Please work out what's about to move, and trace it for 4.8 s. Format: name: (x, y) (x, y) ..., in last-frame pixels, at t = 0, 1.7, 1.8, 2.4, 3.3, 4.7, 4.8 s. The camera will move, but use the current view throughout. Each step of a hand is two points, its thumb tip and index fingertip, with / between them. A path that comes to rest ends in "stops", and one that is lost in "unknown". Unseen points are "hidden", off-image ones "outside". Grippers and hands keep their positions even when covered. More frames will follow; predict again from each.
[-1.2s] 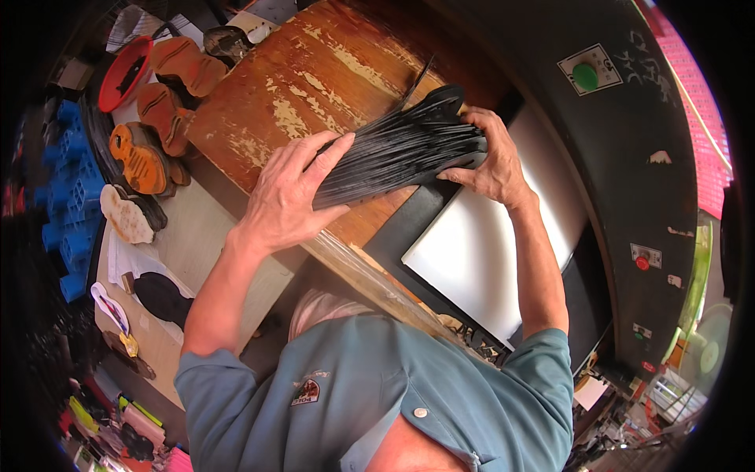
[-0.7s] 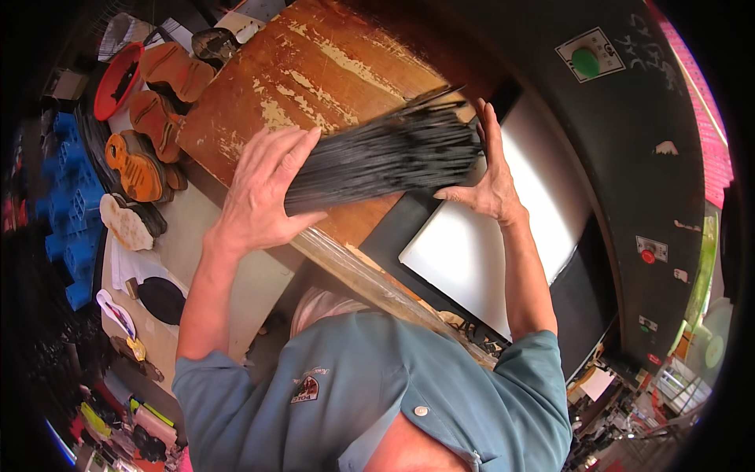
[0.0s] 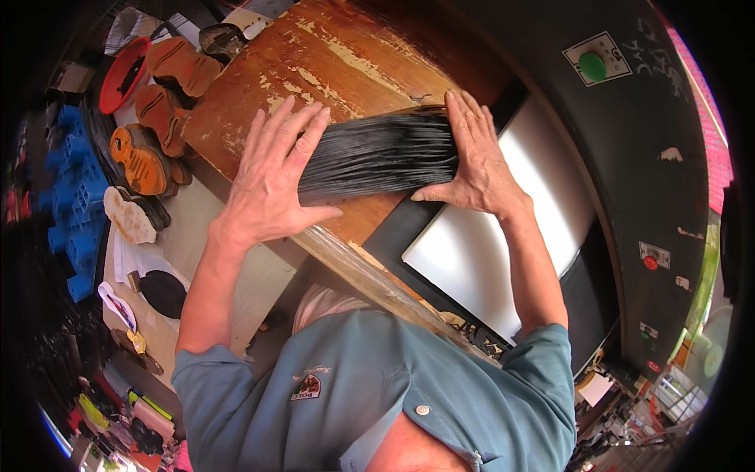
thick stack of black soles: (377, 155) (344, 164) (342, 166) (299, 169) (282, 172) (285, 392) (294, 386)
left hand: (326, 204)/(329, 108) (311, 200)/(295, 114) (311, 202)/(295, 115) (313, 198)/(285, 108) (311, 197)/(275, 109) (299, 334)/(264, 278) (299, 339)/(270, 290)
right hand: (415, 200)/(445, 90) (418, 204)/(433, 125) (419, 205)/(430, 122) (401, 196)/(400, 101) (420, 216)/(454, 108) (412, 319)/(402, 234) (398, 342)/(382, 269)

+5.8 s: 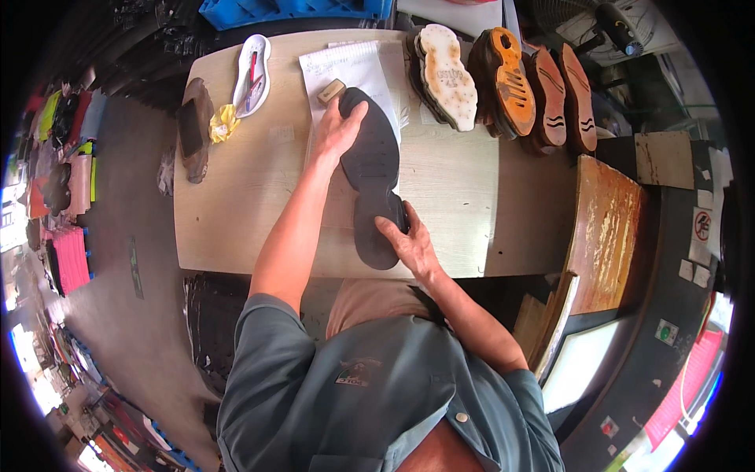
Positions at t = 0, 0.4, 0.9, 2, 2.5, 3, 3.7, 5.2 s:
thick stack of black soles: (373, 177) (384, 187) (386, 181) (199, 94) stops
black rubber sheet: (540, 437) (540, 437) (540, 437) (540, 437) (540, 437) (540, 437) (500, 411) (504, 417)
left hand: (369, 102)/(340, 93) (378, 113)/(354, 105) (379, 198)/(364, 181) (449, 296)/(457, 267) outside outside (484, 400)/(511, 399) (533, 374)/(546, 369)
right hand: (376, 218)/(403, 199) (385, 236)/(409, 216) (428, 215)/(413, 212) (475, 304)/(468, 290) (471, 352)/(470, 340) (467, 400)/(473, 392) (464, 467)/outside (478, 468)/(476, 469)

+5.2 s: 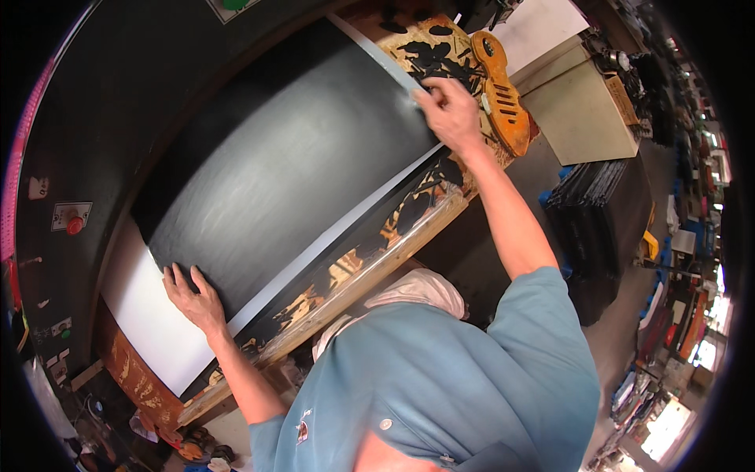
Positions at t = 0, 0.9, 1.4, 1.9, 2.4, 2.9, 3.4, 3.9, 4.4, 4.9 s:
black rubber sheet: (283, 171) (266, 189) (263, 197) stops
orange sole-shaped cutting die: (500, 94) (414, 101) (205, 220) (206, 216) (216, 246) (216, 246) (216, 246) (216, 246) (242, 266) (293, 301)
sliding wooden press tray with white cutting board: (254, 218) (254, 218) (254, 218) (254, 218) (260, 249) (253, 255) (258, 269) (244, 310) (264, 402) (264, 402)
left hand: (192, 270)/(174, 264) (193, 271)/(177, 263) (198, 296)/(173, 282) (198, 297)/(178, 277) (268, 333)/(267, 337) (232, 302)/(235, 314) (228, 299)/(233, 309) (264, 319)/(265, 327) (250, 362)/(233, 354) (320, 376)/(285, 372)
right hand: (417, 96)/(428, 89) (425, 165)/(423, 107) (222, 283)/(197, 243) (204, 286)/(182, 251) (252, 221)/(249, 206) (333, 132)/(342, 134) (337, 199)/(345, 200) (365, 214)/(371, 217) (258, 348)/(231, 309) (313, 385)/(286, 326)

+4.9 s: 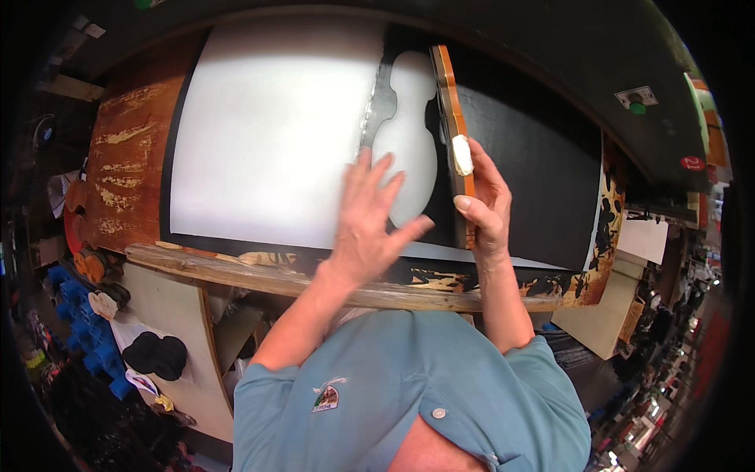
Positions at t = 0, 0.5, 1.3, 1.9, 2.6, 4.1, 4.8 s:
orange sole-shaped cutting die: (454, 142) (448, 145) (478, 156) (458, 195) stops
sliding wooden press tray with white cutting board: (360, 159) (360, 159) (360, 159) (360, 159) (360, 159) (425, 230) (428, 240)
black slotted sole piece: hidden (409, 164) (346, 184) (365, 185) (131, 154) (150, 218) hidden
left hand: (415, 215)/(401, 171) (359, 187)/(369, 188) (303, 220)/(308, 194) (358, 168)/(358, 147) (135, 154)/(122, 157) (381, 248)/(376, 254) (369, 201)/(352, 206)
right hand: (458, 198)/(463, 140) (468, 198)/(457, 139) (459, 218)/(483, 170) (385, 125)/(378, 126) (571, 190)/(586, 179) (594, 197)/(589, 200) (533, 228)/(531, 231)

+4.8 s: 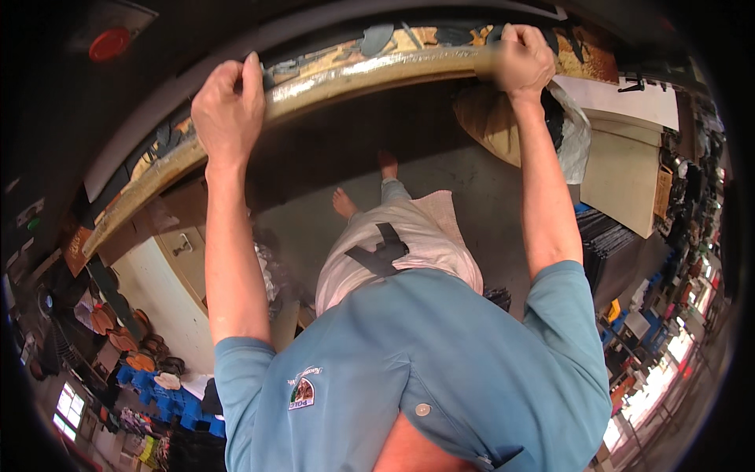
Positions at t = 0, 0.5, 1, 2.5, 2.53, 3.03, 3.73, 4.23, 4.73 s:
orange sole-shaped cutting die: outside outside outside outside outside outside outside outside (355, 26)
sliding wooden press tray with white cutting board: (342, 53) (355, 49) (347, 54) (355, 43) (357, 41) (355, 42) (361, 36) (301, 114) (297, 109)
left hand: (254, 58)/(243, 77) (230, 56)/(224, 71) (216, 57)/(209, 70) (244, 58)/(238, 82) (244, 58)/(238, 82) (243, 57)/(237, 81) (268, 58)/(259, 82) (332, 152)/(334, 150) (313, 95)/(303, 56)
right hand: (506, 25)/(506, 32) (500, 19)/(503, 31) (498, 19)/(501, 29) (510, 29)/(506, 33) (510, 29)/(506, 33) (508, 30)/(505, 35) (518, 35)/(514, 39) (421, 90)/(451, 40) (376, 95)/(371, 24)

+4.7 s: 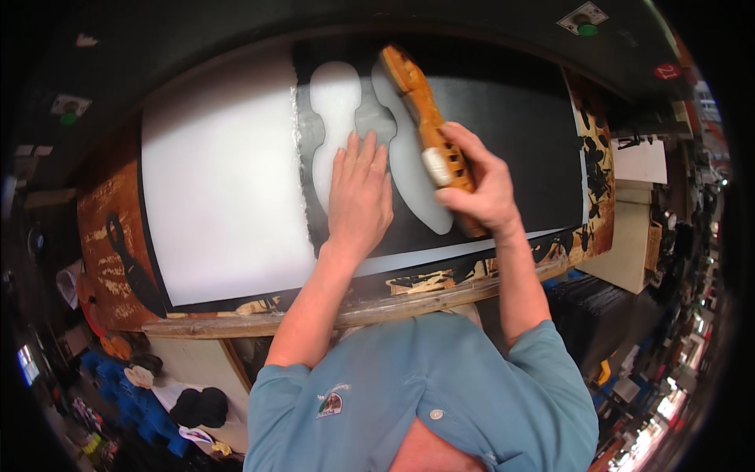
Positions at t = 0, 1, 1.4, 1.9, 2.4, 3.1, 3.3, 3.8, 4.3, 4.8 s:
orange sole-shaped cutting die: (431, 136) (497, 151) (492, 142) (501, 144) (501, 144) (500, 138) (492, 123) (483, 122) (489, 157) hidden
sliding wooden press tray with white cutting board: (342, 177) (342, 177) (342, 177) (342, 177) (342, 177) (342, 177) (342, 177) (342, 177) (374, 193) (400, 200)
black slotted sole piece: hidden (370, 172) (388, 175) (419, 183) (158, 230) (135, 256) (135, 256) (135, 256) (135, 256) hidden
left hand: (381, 179)/(381, 145) (328, 221)/(328, 201) (363, 179)/(359, 164) (422, 146)/(412, 116) (141, 212)/(134, 197) (335, 190)/(328, 155) (338, 190)/(332, 158) (338, 198)/(335, 175) (399, 269)/(396, 273) (385, 249)/(373, 256)
right hand: (438, 197)/(439, 132) (508, 203)/(506, 145) (459, 158)/(477, 119) (427, 101)/(419, 94) (579, 116)/(570, 112) (483, 198)/(508, 148) (478, 183)/(498, 136) (471, 176)/(487, 129) (512, 157)/(523, 135) (536, 217)/(535, 222)

